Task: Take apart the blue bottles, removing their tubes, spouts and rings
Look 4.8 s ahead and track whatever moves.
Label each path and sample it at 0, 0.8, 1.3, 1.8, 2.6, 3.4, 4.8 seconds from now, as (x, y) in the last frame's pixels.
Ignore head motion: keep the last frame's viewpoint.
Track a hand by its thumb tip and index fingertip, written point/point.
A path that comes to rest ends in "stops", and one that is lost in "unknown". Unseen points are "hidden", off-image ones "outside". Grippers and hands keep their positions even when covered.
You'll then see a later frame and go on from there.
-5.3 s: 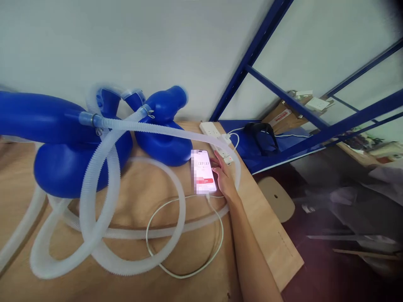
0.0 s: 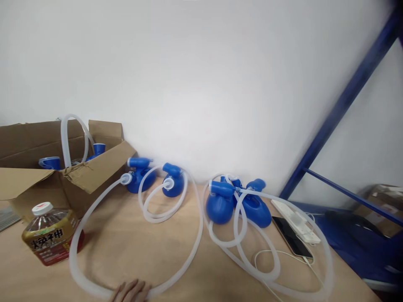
blue bottle body: (220, 209) (220, 209) (220, 209) (220, 209) (220, 209) (212, 213) (209, 216)
blue spout with hook: (222, 189) (222, 189) (222, 189) (222, 189) (219, 198) (212, 199) (209, 200)
long translucent corrugated tube: (312, 296) (312, 296) (312, 296) (312, 296) (314, 268) (313, 275) (310, 285)

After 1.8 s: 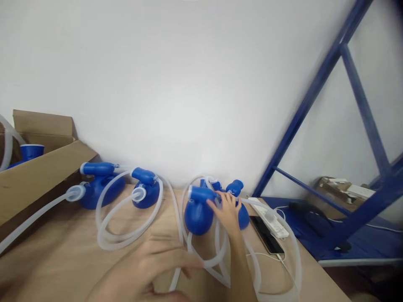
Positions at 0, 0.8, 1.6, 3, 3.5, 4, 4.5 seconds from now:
blue bottle body: (198, 216) (198, 216) (188, 233) (185, 238) stops
blue spout with hook: (202, 195) (198, 207) (190, 209) stops
long translucent corrugated tube: (295, 289) (291, 272) (291, 281) (290, 294) (290, 296) stops
right hand: (209, 199)/(215, 193) (212, 208)/(214, 211) (205, 214)/(203, 207) (203, 216)/(200, 199) (201, 218)/(201, 198) (204, 220)/(205, 214) (204, 219)/(205, 218)

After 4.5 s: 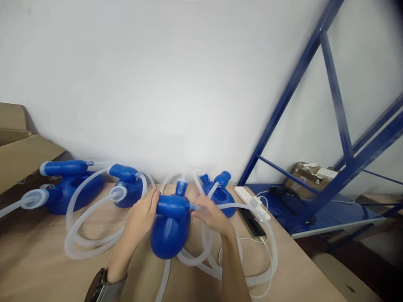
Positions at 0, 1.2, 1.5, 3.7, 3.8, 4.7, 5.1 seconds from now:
blue bottle body: (169, 236) (171, 234) (175, 236) outside outside outside (150, 275)
blue spout with hook: (173, 206) (173, 204) (179, 203) (162, 211) (164, 207) (167, 215) (168, 211)
long translucent corrugated tube: (269, 273) (268, 279) (270, 277) outside outside outside outside
left hand: (157, 192)/(161, 197) (156, 193)/(161, 198) (173, 204)/(177, 196) (173, 246)/(170, 240) (170, 213)/(170, 204) (174, 214)/(173, 198) (172, 214)/(172, 196)
right hand: (189, 212)/(190, 211) (191, 206)/(191, 195) (194, 204)/(189, 196) (160, 280)/(158, 270) (189, 231)/(192, 226) (195, 200)/(193, 195) (195, 195)/(196, 189)

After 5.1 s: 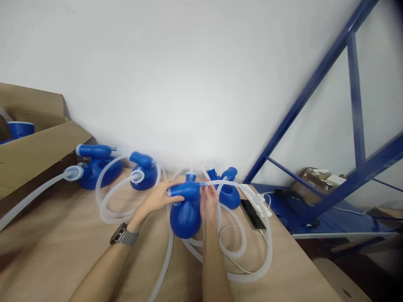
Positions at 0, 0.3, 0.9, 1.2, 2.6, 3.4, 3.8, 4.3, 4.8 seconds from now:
blue bottle body: (186, 218) (184, 212) (184, 217) (182, 216) (185, 225) (190, 221) (186, 219) (183, 220) (183, 207)
blue spout with hook: (185, 191) (185, 191) (189, 196) (192, 195) (195, 201) (197, 199) (188, 196) (178, 192) (157, 180)
long translucent corrugated tube: (263, 271) (263, 268) (261, 268) (265, 264) (253, 264) (251, 256) (248, 252) (219, 259) (219, 259)
white flip cap with ring: (169, 192) (170, 193) (174, 195) (171, 192) (145, 232) stops
white ring: hidden hidden hidden (178, 191) (177, 201) (132, 228) stops
left hand: (184, 197)/(184, 183) (186, 198)/(185, 184) (179, 188)/(180, 190) (174, 181)/(176, 185) (183, 202)/(177, 205) (170, 213)/(173, 189) (189, 204)/(187, 188) (180, 197)/(178, 185) (160, 180)/(155, 170)
right hand: (204, 184)/(204, 180) (213, 186)/(211, 178) (229, 187)/(217, 187) (231, 186)/(221, 188) (228, 184)/(222, 187) (228, 182)/(225, 188) (222, 181)/(210, 177) (184, 211)/(192, 188) (183, 198)/(191, 183)

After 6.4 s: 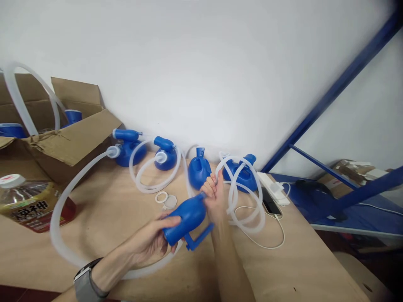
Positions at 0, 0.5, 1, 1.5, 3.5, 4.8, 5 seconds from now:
blue bottle body: (199, 172) (199, 172) (198, 171) (200, 195) (205, 200) (212, 216) (212, 218)
blue spout with hook: (186, 218) (142, 203) (150, 203) (157, 201) (157, 201) (192, 202) (204, 200)
long translucent corrugated tube: (257, 228) (276, 228) (270, 185) (283, 212) (314, 233) (332, 250) (332, 249)
left hand: (180, 223)/(187, 225) (136, 210)/(137, 195) (141, 212)/(141, 198) (183, 176)/(196, 173) (195, 163)/(183, 166) (182, 212)/(174, 200) (199, 203)/(186, 202)
right hand: (227, 166)/(222, 181) (208, 170)/(211, 171) (200, 168)/(203, 170) (203, 186)/(210, 192) (212, 195)/(216, 196) (218, 204)/(223, 203) (218, 206)/(221, 203)

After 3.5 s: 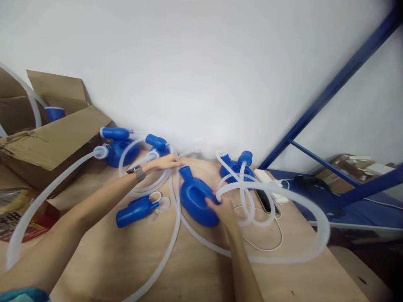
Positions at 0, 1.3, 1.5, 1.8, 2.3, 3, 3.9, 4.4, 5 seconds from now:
blue bottle body: (200, 201) (207, 218) (207, 219) (209, 221) (200, 184) stops
blue spout with hook: (135, 211) (183, 207) (197, 203) (211, 194) (204, 163) stops
long translucent corrugated tube: (318, 248) (334, 263) (332, 262) (324, 258) (308, 249) outside (317, 278) (318, 243) (318, 217)
left hand: (188, 163)/(176, 167) (172, 218)/(164, 205) (191, 208)/(178, 206) (208, 197)/(197, 191) (163, 248)/(172, 221) (129, 241)/(148, 223) (203, 253)/(209, 236) (202, 244)/(210, 228) (209, 247)/(212, 232)
right hand: (206, 197)/(211, 197) (213, 206)/(219, 205) (213, 208)/(217, 205) (215, 209)/(217, 205) (223, 180)/(221, 175) (346, 179)/outside (285, 261)/(305, 261) unknown

